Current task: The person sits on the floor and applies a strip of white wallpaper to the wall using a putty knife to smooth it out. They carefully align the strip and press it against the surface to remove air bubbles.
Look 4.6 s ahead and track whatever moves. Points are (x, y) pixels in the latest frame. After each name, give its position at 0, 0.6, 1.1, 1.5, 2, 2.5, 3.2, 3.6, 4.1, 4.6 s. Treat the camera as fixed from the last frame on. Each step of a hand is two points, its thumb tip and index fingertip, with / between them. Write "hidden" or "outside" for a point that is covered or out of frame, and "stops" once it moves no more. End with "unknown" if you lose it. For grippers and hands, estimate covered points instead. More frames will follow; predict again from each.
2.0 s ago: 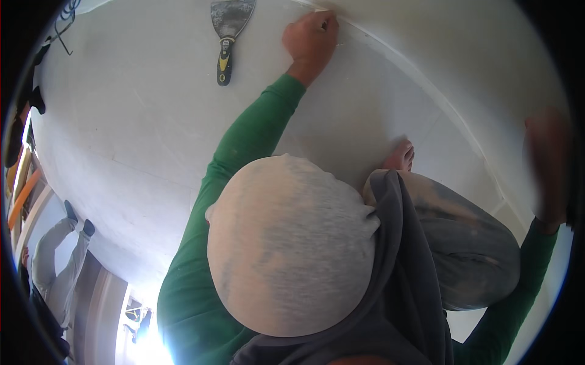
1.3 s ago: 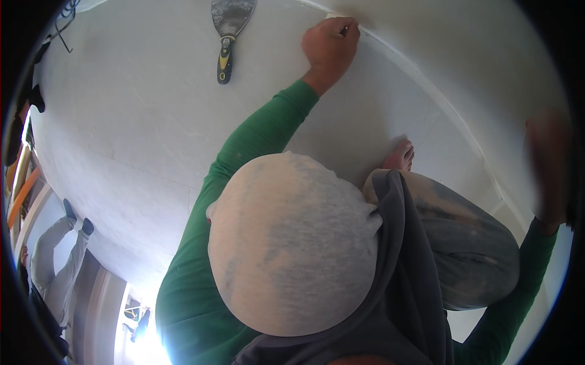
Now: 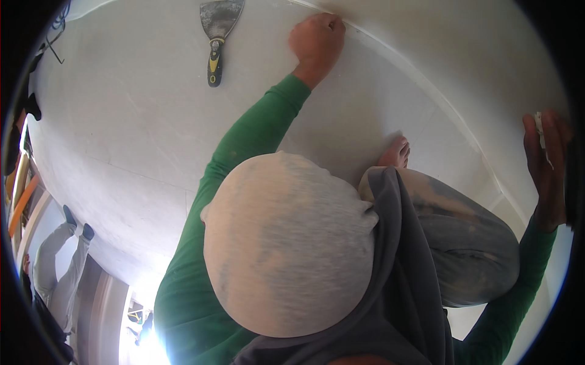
putty knife with black and yellow handle: (218, 40) (218, 40) (218, 40) (218, 40) (218, 40) (218, 40) (210, 40) (218, 50) (277, 48) (298, 13)
crumpled white masking tape: (540, 129) (540, 127) (538, 125) (489, 116) (444, 108) (462, 141) (463, 161) (442, 164) (384, 159) (354, 142)
left hand: (338, 21)/(335, 20) (367, 31)/(363, 30) (455, 98)/(450, 96) (409, 102)/(410, 103) (413, 121)/(426, 110) (341, 82)/(342, 70) (213, 61)/(191, 58) (205, 67)/(201, 47) (259, 63)/(263, 49) (292, 26)/(289, 20)
right hand: (548, 137)/(543, 115) (550, 140)/(540, 116) (533, 114)/(541, 101) (488, 118)/(495, 87) (430, 118)/(431, 105) (461, 144)/(468, 137) (470, 163)/(466, 156) (432, 173)/(439, 163) (381, 160)/(386, 163) (357, 139)/(350, 138)

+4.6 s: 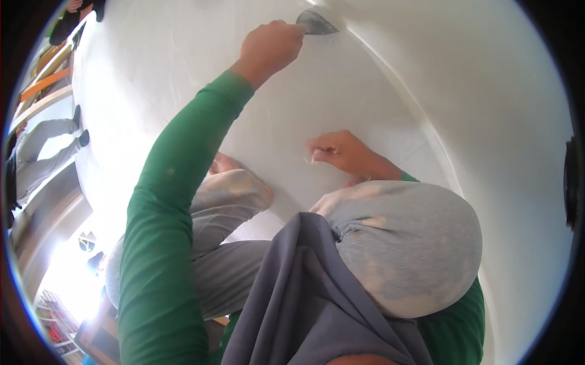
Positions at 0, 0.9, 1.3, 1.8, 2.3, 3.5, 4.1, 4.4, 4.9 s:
putty knife with black and yellow handle: (303, 26) (303, 24) (301, 33) (308, 27) (315, 29) (298, 26) (296, 28) stops
crumpled white masking tape: (314, 155) (328, 150) (337, 139) (342, 135) (348, 131) (358, 128) stops
left hand: (297, 37)/(301, 33) (298, 32)/(303, 31) (299, 40)/(304, 38) (297, 37)/(305, 34) (297, 39)/(301, 37) (288, 38)/(296, 31) stops
right hand: (316, 153)/(311, 151) (316, 153)/(314, 153) (322, 140)/(319, 141) (329, 138)/(326, 132) (338, 136)/(334, 128) (346, 125)/(341, 115) (336, 127)/(341, 131) stops

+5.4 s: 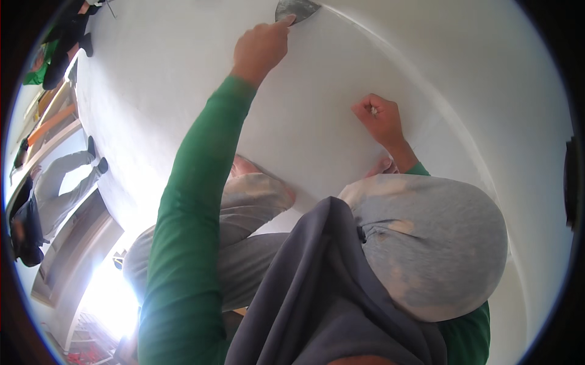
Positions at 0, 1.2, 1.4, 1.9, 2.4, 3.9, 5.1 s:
putty knife with black and yellow handle: (286, 20) (281, 15) (274, 30) (285, 18) (278, 18) (264, 25) (252, 33)
left hand: (282, 34)/(291, 20) (281, 28)/(285, 14) (273, 44)/(276, 29) (283, 30)/(286, 18) (277, 27)/(279, 17) (263, 32)/(266, 20) (257, 38)/(246, 29)

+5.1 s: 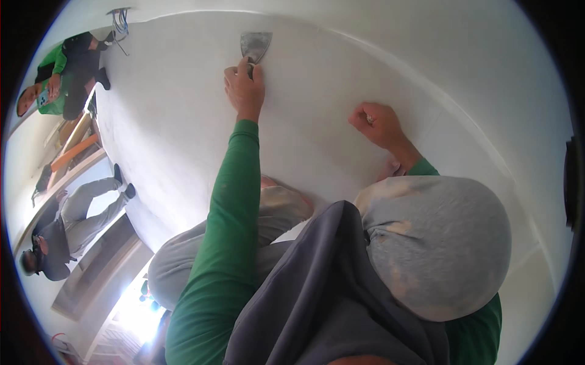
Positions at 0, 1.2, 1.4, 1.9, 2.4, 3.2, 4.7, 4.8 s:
left hand: (258, 64)/(247, 57) (292, 20)/(292, 22) (290, 23)/(287, 23) (298, 24)/(296, 24) (316, 29)/(316, 31) (324, 37)/(314, 33) (316, 28)/(317, 30) (316, 29)/(318, 30)

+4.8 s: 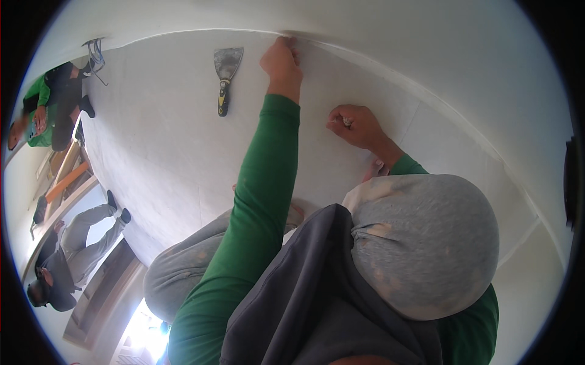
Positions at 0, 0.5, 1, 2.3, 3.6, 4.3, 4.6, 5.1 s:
crumpled white masking tape: (347, 121) (347, 121) (347, 120) (348, 116) hidden (369, 86) (345, 85) (342, 77)
left hand: (286, 37)/(287, 38) (297, 40)/(297, 39) (306, 42)/(306, 40) (343, 53)/(342, 48) (397, 76)/(399, 74) (347, 72)/(349, 74) (330, 72)/(330, 69) (345, 84)/(336, 71)
right hand: (330, 126)/(334, 121) (331, 123)/(334, 120) (332, 123)/(335, 120) (331, 120)/(336, 114) (393, 90)/(367, 84) (409, 77)/(366, 73) (387, 73)/(342, 69) (371, 62)/(332, 47)

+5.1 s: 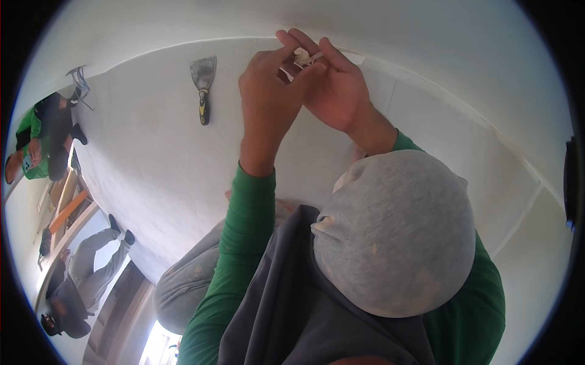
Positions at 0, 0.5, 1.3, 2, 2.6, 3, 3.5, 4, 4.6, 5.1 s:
crumpled white masking tape: (303, 57) (315, 60) (328, 62) (330, 66) (342, 64) (350, 63) (356, 67) (369, 69) (387, 77) (425, 89)
left hand: (306, 63)/(297, 52) (303, 56)/(314, 52) (320, 60)/(321, 60) (324, 60)/(322, 58) (329, 58)/(337, 60) (346, 58)/(349, 66) (351, 66)/(355, 65) (358, 78)/(360, 77) (199, 96)/(201, 79) (207, 122)/(208, 110)
right hand: (329, 37)/(290, 32) (336, 56)/(311, 52) (328, 64)/(319, 64) (335, 66)/(330, 67) (353, 72)/(353, 71) (353, 67)/(354, 62) (361, 69)/(364, 58) (369, 74)/(372, 65) (387, 81)/(396, 78) (429, 93)/(437, 91)

